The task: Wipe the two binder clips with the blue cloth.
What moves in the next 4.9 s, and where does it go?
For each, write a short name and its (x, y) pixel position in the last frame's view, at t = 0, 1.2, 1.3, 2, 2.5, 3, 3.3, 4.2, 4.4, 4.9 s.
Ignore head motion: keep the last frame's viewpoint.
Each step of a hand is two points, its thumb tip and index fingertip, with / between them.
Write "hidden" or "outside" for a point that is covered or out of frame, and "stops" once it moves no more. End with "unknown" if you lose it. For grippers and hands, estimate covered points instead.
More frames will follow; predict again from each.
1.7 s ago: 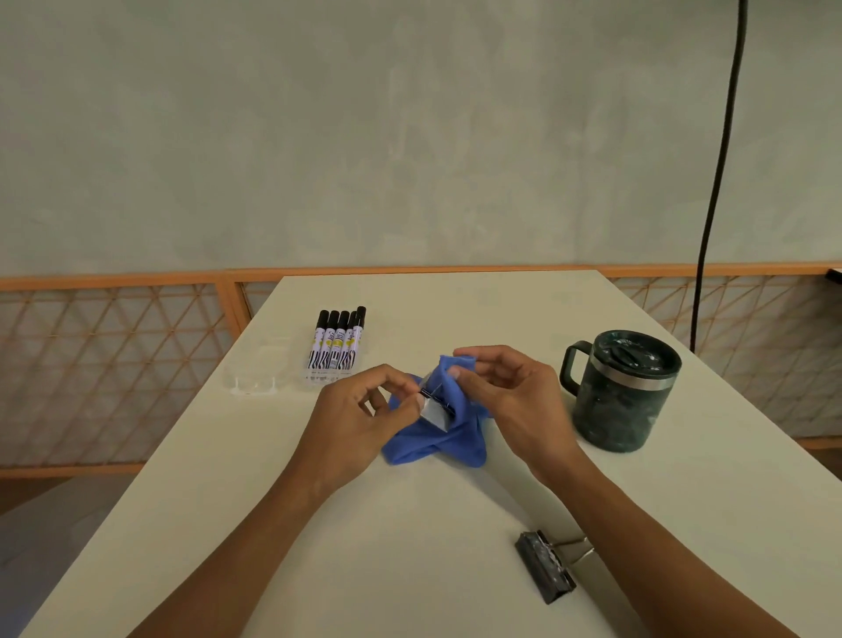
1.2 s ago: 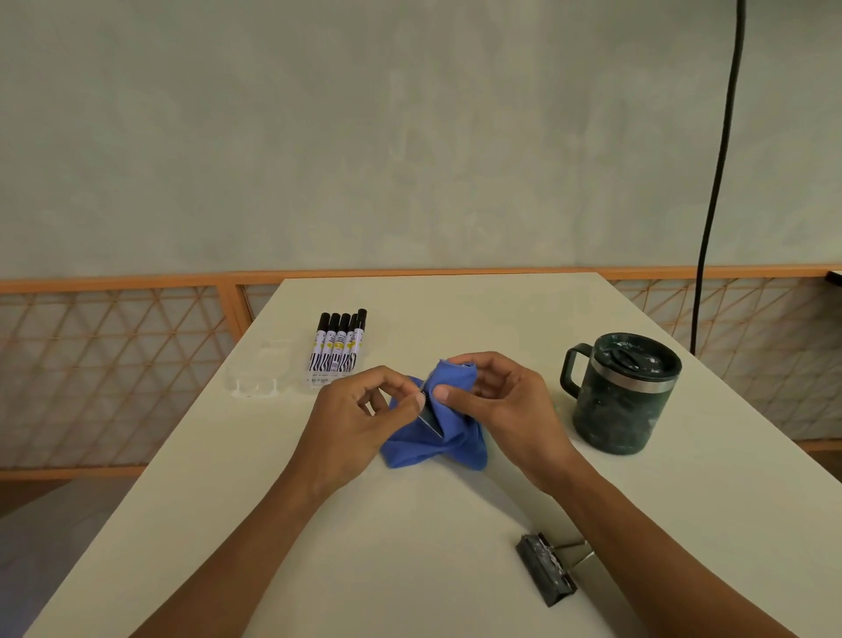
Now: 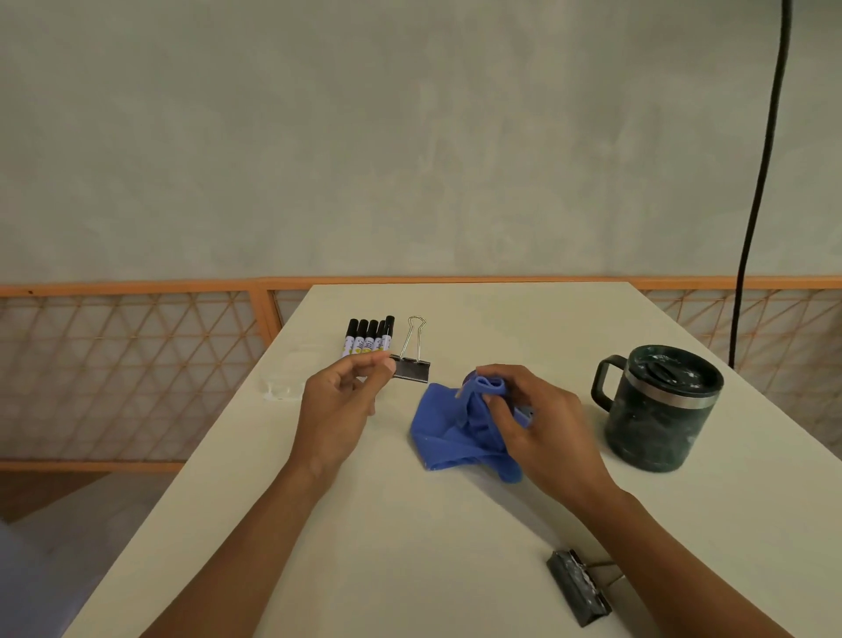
black binder clip: (412, 364) (429, 392) (413, 383) (302, 340) (306, 351) stops
blue cloth: (460, 428) (449, 438) (449, 436) (444, 428) (441, 428) (442, 427) (441, 427) (441, 427) (442, 427) (468, 426)
left hand: (386, 360)/(388, 352) (412, 370)/(412, 375) (398, 363)/(398, 369) (289, 324)/(288, 329) (294, 335)/(291, 339) (296, 334)/(294, 336) (293, 336)/(293, 337) (300, 347)/(301, 338) (299, 345)/(299, 339) (321, 350)/(318, 347)
right hand: (496, 396)/(482, 373) (454, 397)/(449, 386) (456, 394)/(452, 381) (450, 408)/(448, 396) (450, 414)/(446, 398) (449, 414)/(446, 397) (449, 414)/(446, 397) (449, 413)/(446, 397) (450, 414)/(446, 397) (495, 373)/(492, 361)

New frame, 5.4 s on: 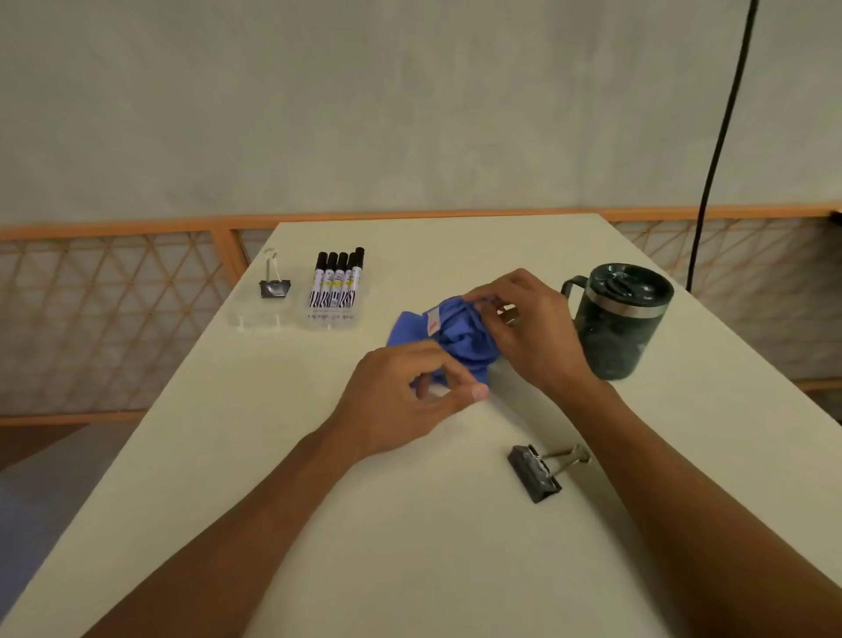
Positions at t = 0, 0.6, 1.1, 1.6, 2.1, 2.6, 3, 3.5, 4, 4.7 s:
black binder clip: (538, 471) (528, 470) (422, 346) (402, 315) (431, 338) (407, 326) (416, 334) (407, 332) (406, 299) (366, 294)
blue cloth: (447, 335) (440, 344) (455, 337) (443, 340) (452, 348) (442, 342) (442, 350) (438, 353) (442, 350) (419, 347)
left hand: (479, 387)/(468, 388) (552, 497)/(520, 441) (426, 362)/(410, 328) (407, 333)/(385, 292) (422, 351)/(417, 309) (401, 336)/(393, 296) (405, 349)/(405, 307) (390, 347)/(399, 297) (418, 327)/(428, 325) (385, 311)/(387, 325)
right hand: (487, 304)/(471, 295) (486, 301)/(469, 294) (507, 273)/(503, 268) (477, 286)/(472, 283) (450, 306)/(467, 296) (464, 303)/(470, 280) (454, 318)/(460, 308) (452, 327)/(465, 314) (453, 310)/(467, 307) (440, 319)/(450, 313)

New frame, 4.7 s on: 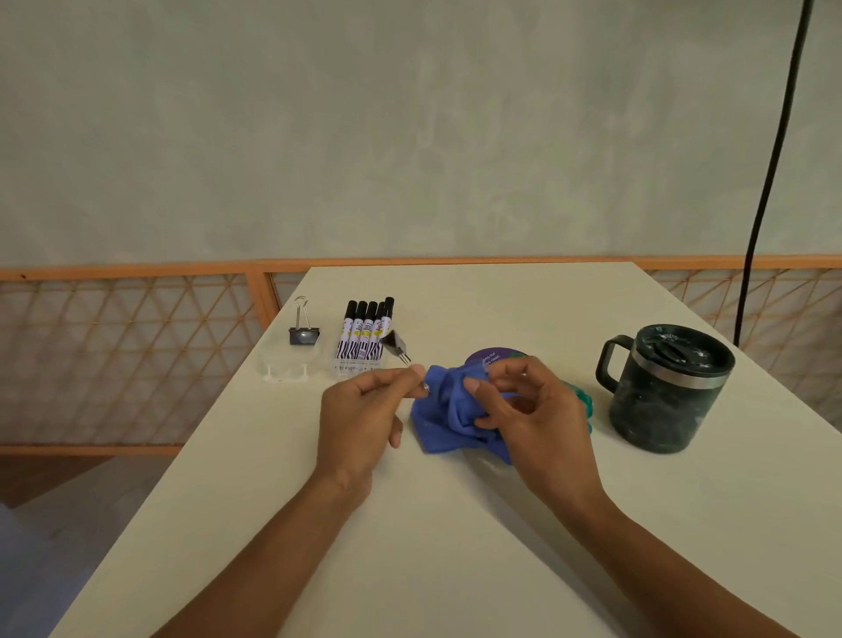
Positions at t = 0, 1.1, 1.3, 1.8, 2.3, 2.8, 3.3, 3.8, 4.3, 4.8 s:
black binder clip: (396, 346) (444, 374) (452, 379) (449, 387) (450, 391) (448, 391) (447, 390) (448, 384) (445, 372) (450, 372)
right hand: (476, 382)/(487, 375) (476, 380)/(477, 371) (476, 384)/(472, 382) (473, 388)/(471, 383) (473, 380)/(470, 383) (460, 387)/(473, 379) (458, 388)/(472, 371) (458, 392)/(473, 368) (458, 403)/(470, 372) (461, 387)/(471, 373)

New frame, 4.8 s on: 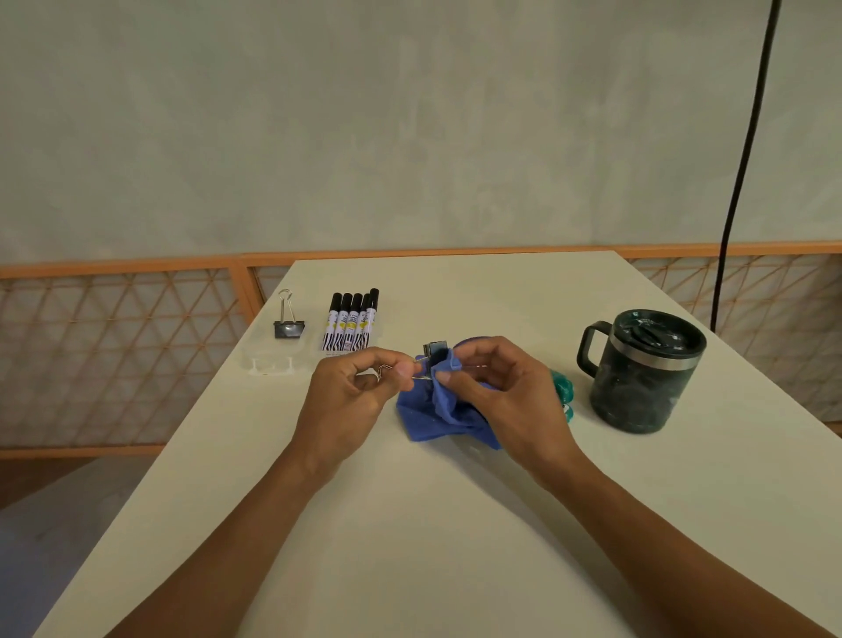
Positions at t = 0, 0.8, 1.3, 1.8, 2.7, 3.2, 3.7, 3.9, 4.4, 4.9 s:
black binder clip: (434, 360) (433, 376) (436, 366) (428, 367) (440, 362) (437, 369) (431, 365) (437, 371) (436, 387) (432, 367)
left hand: (404, 366)/(411, 371) (411, 376)/(417, 384) (404, 371)/(412, 371) (357, 359)/(400, 360) (402, 369)/(409, 365) (412, 369)/(417, 369) (397, 361)/(402, 358) (409, 375)/(412, 376) (416, 380)/(423, 382) (398, 367)/(404, 366)
right hand: (445, 375)/(455, 361) (451, 362)/(458, 346) (472, 354)/(471, 350) (456, 361)/(453, 375) (461, 375)/(465, 367) (459, 358)/(470, 367) (457, 374)/(449, 337) (452, 384)/(456, 360) (459, 375)/(467, 377) (442, 395)/(446, 353)

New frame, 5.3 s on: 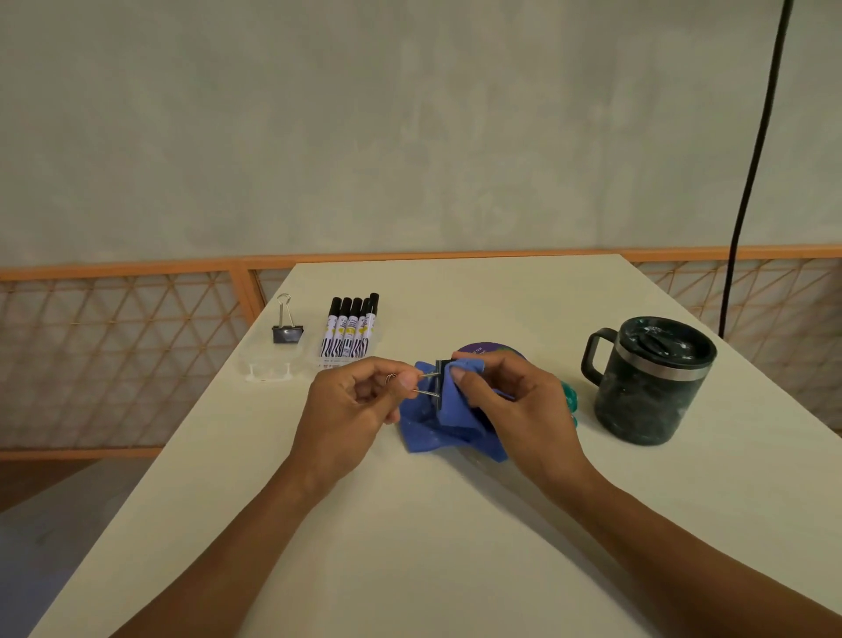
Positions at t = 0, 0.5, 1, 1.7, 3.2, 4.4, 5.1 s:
black binder clip: (439, 380) (441, 384) (445, 395) (443, 373) (434, 390) (435, 361) (448, 397)
left hand: (407, 377)/(411, 375) (408, 381)/(414, 380) (419, 389)/(422, 388) (407, 375)/(412, 374) (401, 372)/(407, 369) (391, 363)/(399, 358) (417, 367)/(416, 344)
right hand: (465, 373)/(459, 366) (459, 389)/(458, 366) (468, 376)/(479, 392) (471, 370)/(486, 319) (469, 373)/(448, 356) (483, 363)/(478, 347) (464, 376)/(459, 366)

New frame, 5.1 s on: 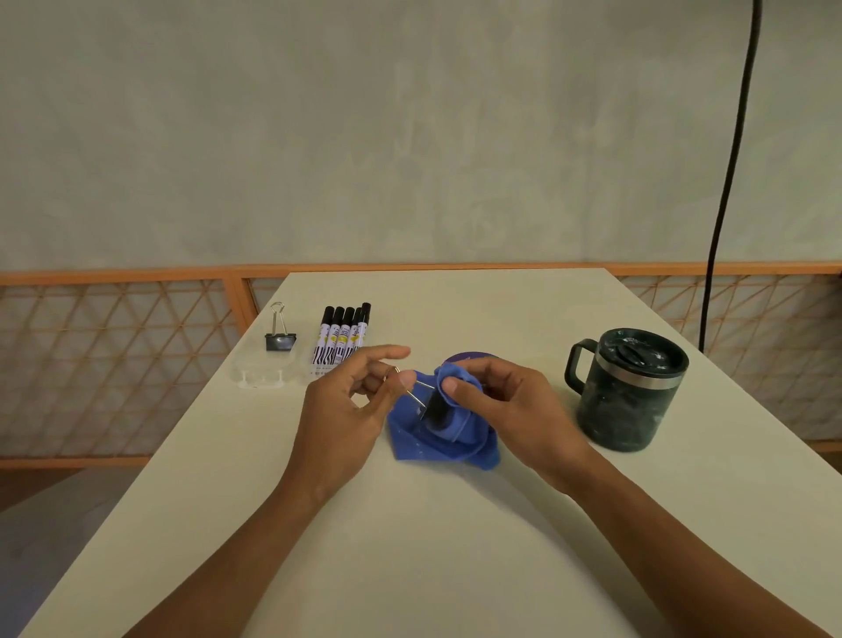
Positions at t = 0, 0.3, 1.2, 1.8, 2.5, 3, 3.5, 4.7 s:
black binder clip: (435, 404) (439, 386) (320, 344) (270, 344) (275, 349) stops
blue cloth: (443, 424) (445, 417) (434, 415) (421, 417) stops
left hand: (406, 375)/(405, 352) (393, 368)/(397, 363) (301, 336)/(302, 341) (265, 325)/(264, 329) (267, 328)/(258, 329) (268, 338)/(259, 332) (283, 333)/(266, 332) (280, 332)/(263, 329)
right hand: (452, 383)/(447, 374) (466, 366)/(465, 368) (450, 373)/(446, 374) (434, 383)/(430, 381) (438, 386)/(433, 379) stops

